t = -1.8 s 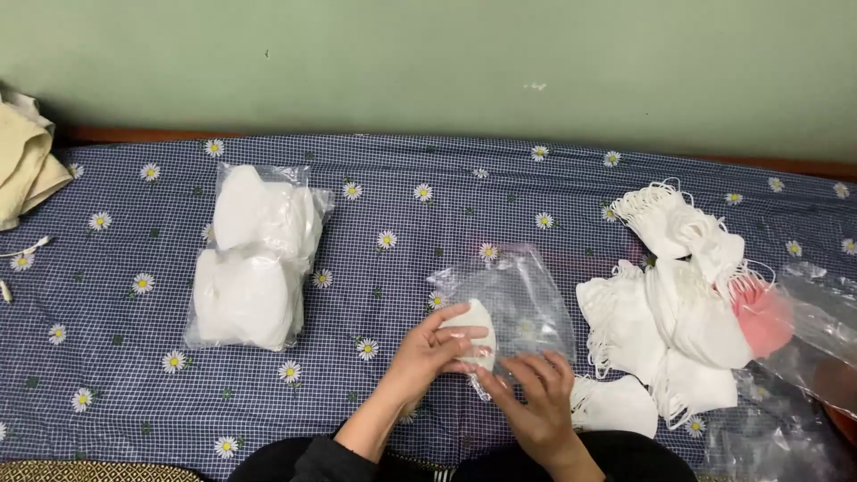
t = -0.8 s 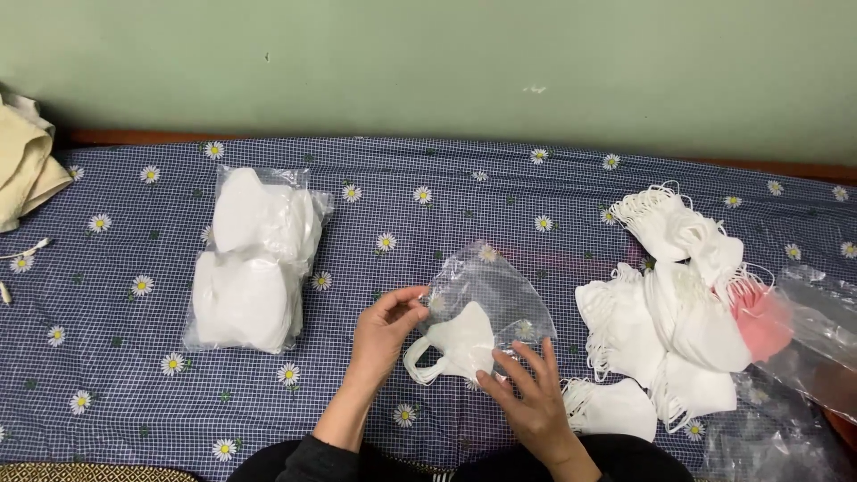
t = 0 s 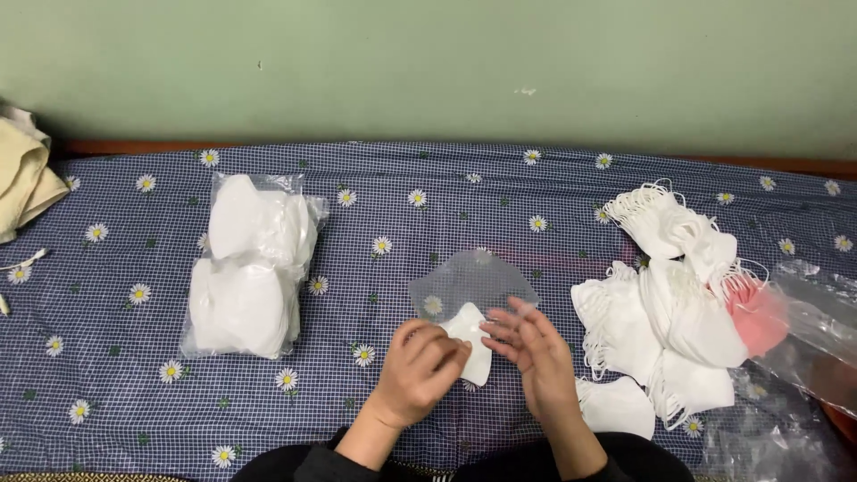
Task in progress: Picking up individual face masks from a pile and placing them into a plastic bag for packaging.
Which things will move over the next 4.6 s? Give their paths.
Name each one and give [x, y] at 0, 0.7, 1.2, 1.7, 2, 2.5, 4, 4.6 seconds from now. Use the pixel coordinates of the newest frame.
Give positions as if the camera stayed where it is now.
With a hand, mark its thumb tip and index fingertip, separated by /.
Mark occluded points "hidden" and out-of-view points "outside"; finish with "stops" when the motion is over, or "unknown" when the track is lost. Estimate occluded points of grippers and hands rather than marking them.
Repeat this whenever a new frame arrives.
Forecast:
small stack of white face masks: [466, 343] [466, 343] [466, 343] [466, 343] [456, 341] [455, 344] [451, 334] [453, 322]
clear plastic bag: [473, 285] [476, 259] [476, 258] [401, 268] [405, 267] [407, 268] [425, 278] [428, 280]
left hand: [466, 348]/[463, 350] [454, 334]/[453, 331] [442, 322]/[440, 317] [414, 325]/[410, 318] [416, 305]/[412, 275] [407, 307]/[416, 287] [427, 321]/[441, 309] [411, 324]/[403, 298]
right hand: [526, 323]/[512, 299] [523, 321]/[510, 298] [517, 317]/[506, 295] [469, 340]/[499, 320] [468, 350]/[496, 326] [463, 356]/[479, 337] [464, 376]/[455, 319] [461, 352]/[446, 314]

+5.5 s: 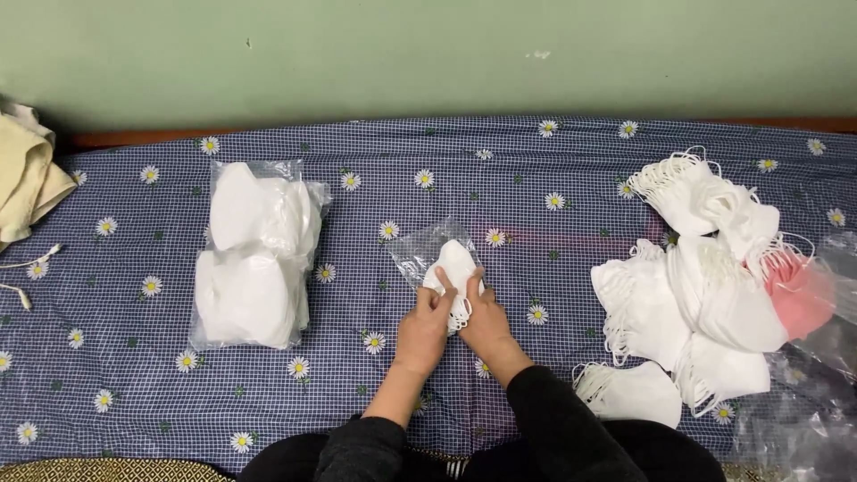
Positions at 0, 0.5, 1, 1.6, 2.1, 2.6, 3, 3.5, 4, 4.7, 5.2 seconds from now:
small stack of white face masks: [453, 274] [449, 266] [449, 260] [463, 273] [470, 278] [474, 279] stops
clear plastic bag: [435, 258] [433, 254] [437, 255] [459, 269] [468, 275] [471, 275] stops
left hand: [436, 313]/[452, 292] [428, 307]/[437, 281] [427, 302]/[430, 280] [422, 312]/[427, 292] [439, 319]/[444, 283] [449, 322]/[437, 282] [429, 308]/[430, 274] [463, 300]/[443, 269] [464, 311]/[443, 276] [459, 319]/[438, 279] [434, 305]/[434, 299]
right hand: [464, 313]/[478, 269] [458, 302]/[479, 269] [454, 293]/[471, 260] [482, 313]/[458, 294] [454, 362]/[447, 329] [467, 357]/[455, 327] [468, 364]/[453, 334] [465, 361]/[456, 330] [473, 356]/[477, 319] stops

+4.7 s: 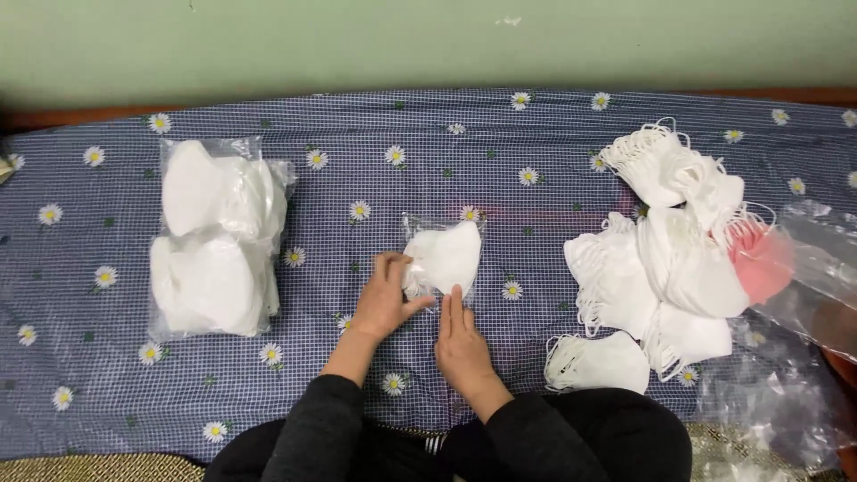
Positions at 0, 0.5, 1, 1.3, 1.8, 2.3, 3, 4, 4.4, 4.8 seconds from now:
small stack of white face masks: [446, 258] [450, 255] [446, 261] [447, 261] [444, 256] [436, 254] [447, 265] [414, 285] [408, 341] [400, 344]
clear plastic bag: [443, 256] [449, 255] [443, 261] [445, 261] [443, 255] [435, 254] [445, 263] [414, 285] [407, 340] [400, 341]
left hand: [432, 301]/[410, 261] [407, 286]/[406, 281] [420, 292]/[427, 291] [432, 311]/[427, 295] [415, 292]/[412, 288] [414, 286]/[391, 266] [413, 280]/[412, 258] [386, 294]/[380, 282] [373, 337]/[379, 324] [387, 312]/[376, 299]
right hand: [446, 339]/[447, 298] [448, 339]/[451, 296] [475, 320]/[459, 305] [472, 310]/[466, 306] [473, 293]/[474, 299] [466, 290]/[479, 291] [462, 306]/[469, 304] [497, 301]/[483, 302] [449, 345]/[453, 310] [422, 370]/[429, 336]

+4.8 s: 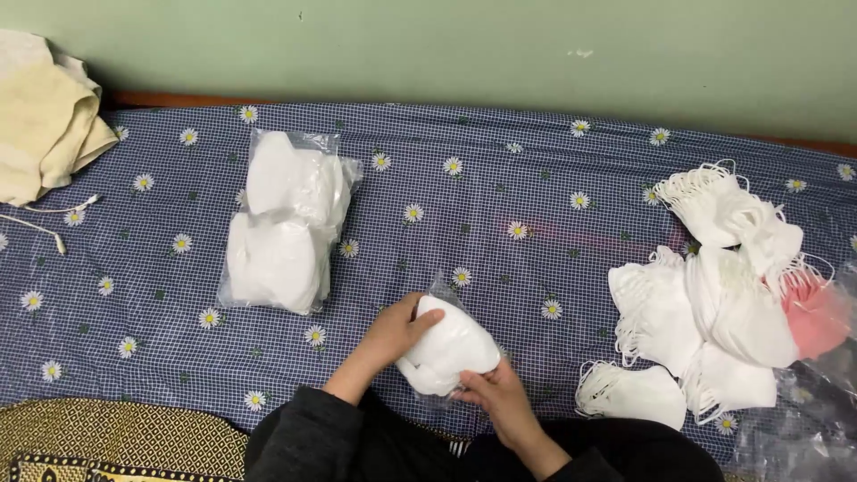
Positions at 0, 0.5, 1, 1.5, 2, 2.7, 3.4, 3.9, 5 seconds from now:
small stack of white face masks: [447, 347] [405, 325] [269, 184] [285, 173] [297, 167] [290, 171] stops
clear plastic bag: [447, 344] [404, 327] [268, 183] [285, 171] [297, 166] [290, 170] stops
stack of white face masks: [639, 395] [639, 395] [639, 395] [639, 395] [639, 395] [639, 395] [639, 395] [637, 391] [625, 320]
left hand: [437, 314]/[426, 301] [405, 280]/[383, 278] [221, 148]/[234, 172] [252, 138]/[242, 157] [302, 171]/[256, 152] [478, 304]/[465, 273] [484, 315]/[473, 281] [488, 324]/[479, 287] [483, 331]/[479, 297]
right hand: [464, 375]/[473, 344] [449, 405]/[441, 391] [449, 401]/[442, 392] [455, 395]/[449, 385] [458, 395]/[452, 382] [752, 346]/[800, 343] [717, 335]/[753, 315] [648, 407]/[643, 357] [637, 306]/[629, 273]

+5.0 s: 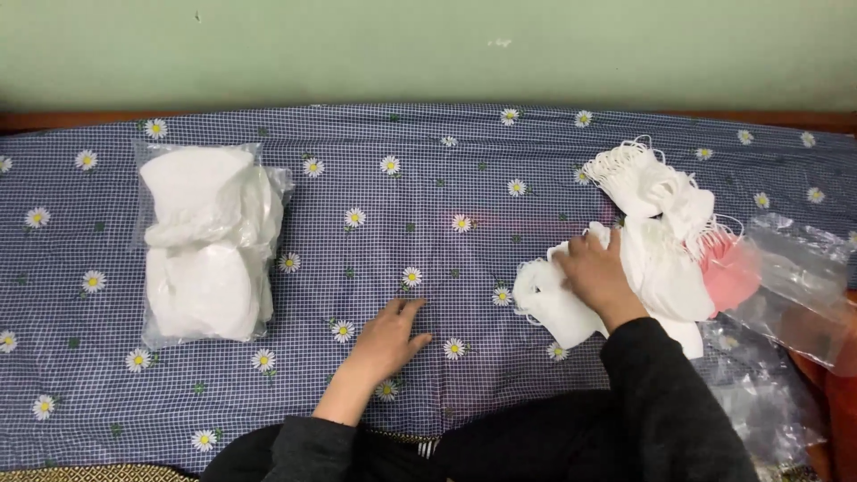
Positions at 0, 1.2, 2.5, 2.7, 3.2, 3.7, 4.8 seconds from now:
white face mask: hidden [530, 313] [430, 287] stops
left hand: [424, 336]/[418, 301] [441, 331]/[431, 285] [385, 290]/[382, 283] [385, 291]/[381, 281] [378, 295]/[373, 285] [394, 293]/[382, 269] [410, 318]/[403, 285]
right hand: [568, 287]/[559, 257] [536, 318]/[549, 293] [456, 291]/[448, 275] [455, 289]/[450, 272] [453, 288]/[446, 271] [464, 304]/[460, 272] [570, 301]/[599, 291]

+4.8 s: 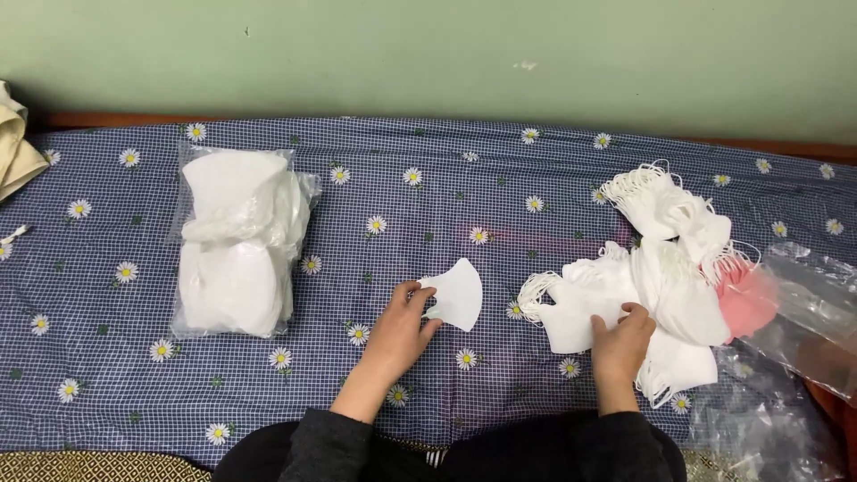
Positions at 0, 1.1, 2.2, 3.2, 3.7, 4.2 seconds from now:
white face mask: [576, 316] [553, 341] [454, 291] stops
left hand: [437, 324]/[431, 292] [468, 338]/[459, 292] [409, 290]/[404, 283] [426, 293]/[418, 274] [436, 304]/[434, 283] [435, 305]/[435, 283]
right hand: [595, 319]/[626, 310] [567, 343]/[561, 333] [481, 300]/[482, 290] [540, 294]/[546, 278] [607, 327]/[629, 320] [606, 323]/[613, 323]

